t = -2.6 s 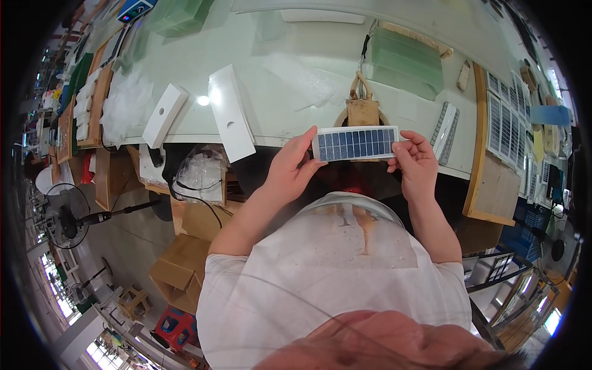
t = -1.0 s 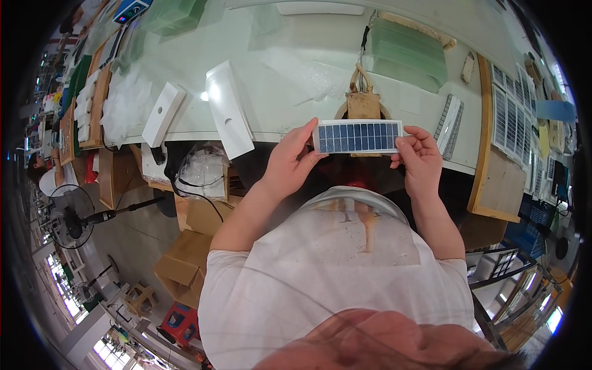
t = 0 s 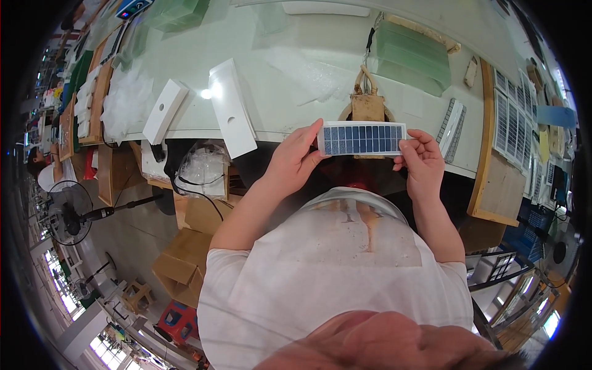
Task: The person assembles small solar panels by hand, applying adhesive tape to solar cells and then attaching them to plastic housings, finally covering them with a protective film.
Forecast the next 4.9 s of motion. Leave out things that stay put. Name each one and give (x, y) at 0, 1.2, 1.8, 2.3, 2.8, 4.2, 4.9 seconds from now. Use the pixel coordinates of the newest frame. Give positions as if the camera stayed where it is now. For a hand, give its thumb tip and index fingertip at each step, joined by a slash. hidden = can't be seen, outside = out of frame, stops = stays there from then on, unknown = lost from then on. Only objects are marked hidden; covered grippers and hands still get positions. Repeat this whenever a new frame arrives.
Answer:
small blue solar panel with white border: (362, 140) (362, 139) (359, 139) (362, 139) (361, 138) (537, 168) hidden
left hand: (322, 155)/(321, 120) (323, 156)/(322, 121) (311, 144)/(311, 120) (322, 143)/(326, 144) (320, 141)/(322, 143) (316, 155)/(319, 162) (340, 171)/(339, 168)

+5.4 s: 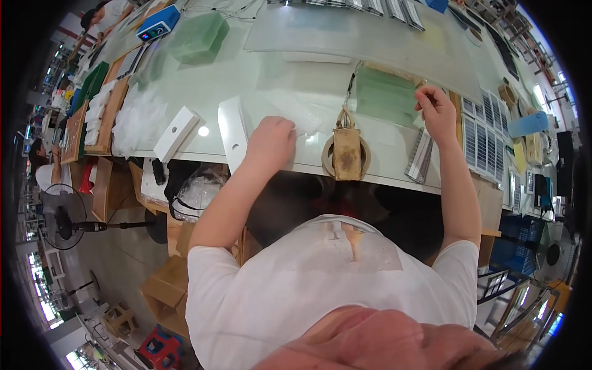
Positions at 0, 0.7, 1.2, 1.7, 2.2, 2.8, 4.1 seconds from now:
clear glass sheet: (407, 104) (347, 165) (347, 160) (349, 166) (349, 166) (349, 166) hidden
translucent film strip: hidden (274, 128) (281, 130) (301, 124) (340, 139) (347, 146) (344, 155)
left hand: (291, 134)/(291, 129) (277, 118)/(278, 119) (276, 130)/(280, 127) (282, 134)/(286, 132) (310, 142)/(304, 102) (334, 129)/(335, 129) (336, 148)/(327, 148)
right hand: (415, 99)/(416, 98) (358, 186)/(362, 182) (356, 178)/(360, 173) (323, 120)/(322, 122) (378, 126)/(373, 130) (355, 166)/(355, 150) (353, 184)/(360, 179)

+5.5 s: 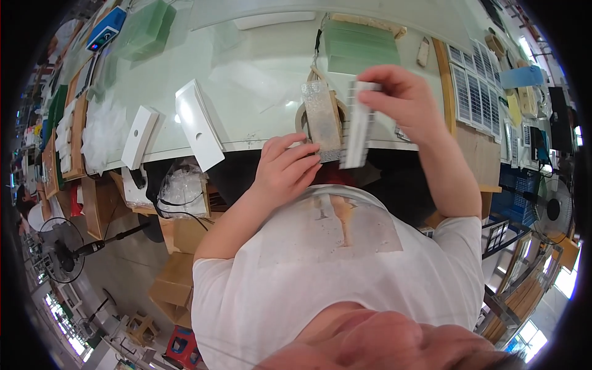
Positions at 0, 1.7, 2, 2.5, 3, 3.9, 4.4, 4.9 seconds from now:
silver-backed solar cell strip: (357, 125) (324, 124) stops
left hand: (313, 165)/(316, 159) (315, 169)/(319, 161) (314, 166)/(319, 158) (314, 168)/(319, 161) (312, 166)/(319, 159) (222, 167)/(205, 155) (224, 164)/(208, 151) (228, 156)/(209, 149)
right hand: (365, 97)/(361, 82) (343, 80)/(338, 72) (339, 86)/(332, 80) (339, 89)/(331, 83) (339, 87)/(331, 81) (373, 91)/(366, 86) (385, 114)/(380, 108) (387, 133)/(384, 126)

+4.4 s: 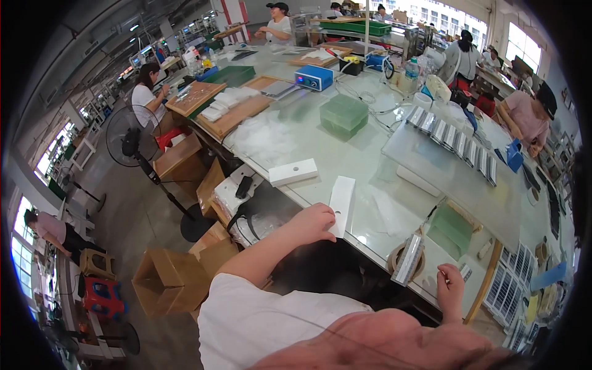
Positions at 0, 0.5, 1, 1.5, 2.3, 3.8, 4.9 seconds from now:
white backing sheet with hole: (340, 205) (340, 205) (342, 204) (342, 205) (339, 207) (414, 263) (408, 258)
left hand: (333, 241)/(332, 225) (337, 239)/(329, 225) (337, 241)/(331, 223) (337, 239)/(330, 223) (336, 219)/(330, 216) (385, 293)/(394, 286) (403, 248)/(397, 247)
right hand: (441, 276)/(441, 270) (436, 288)/(436, 283) (413, 308)/(413, 304) (400, 312)/(400, 306) (394, 310)/(395, 304) (400, 290)/(395, 287) (400, 286)/(409, 283)

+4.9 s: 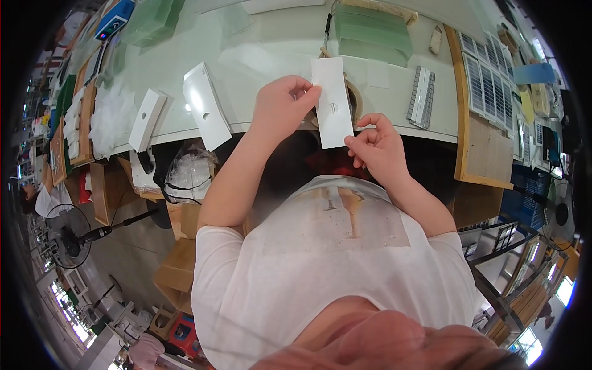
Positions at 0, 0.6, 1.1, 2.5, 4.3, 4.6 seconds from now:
white backing sheet with hole: (332, 103) (331, 103) (346, 109) (344, 125) hidden hidden
clear glass sheet: hidden hidden hidden hidden (390, 91) (351, 116)
left hand: (317, 92)/(310, 94) (316, 90)/(310, 87) (306, 102)/(318, 89) (298, 123)/(293, 118) (275, 116)/(266, 110) (269, 88)/(264, 90)
right hand: (348, 140)/(358, 128) (349, 142)/(358, 127) (373, 135)/(375, 127) (379, 124)/(375, 117) (401, 84)/(394, 75) (365, 128)/(365, 115)

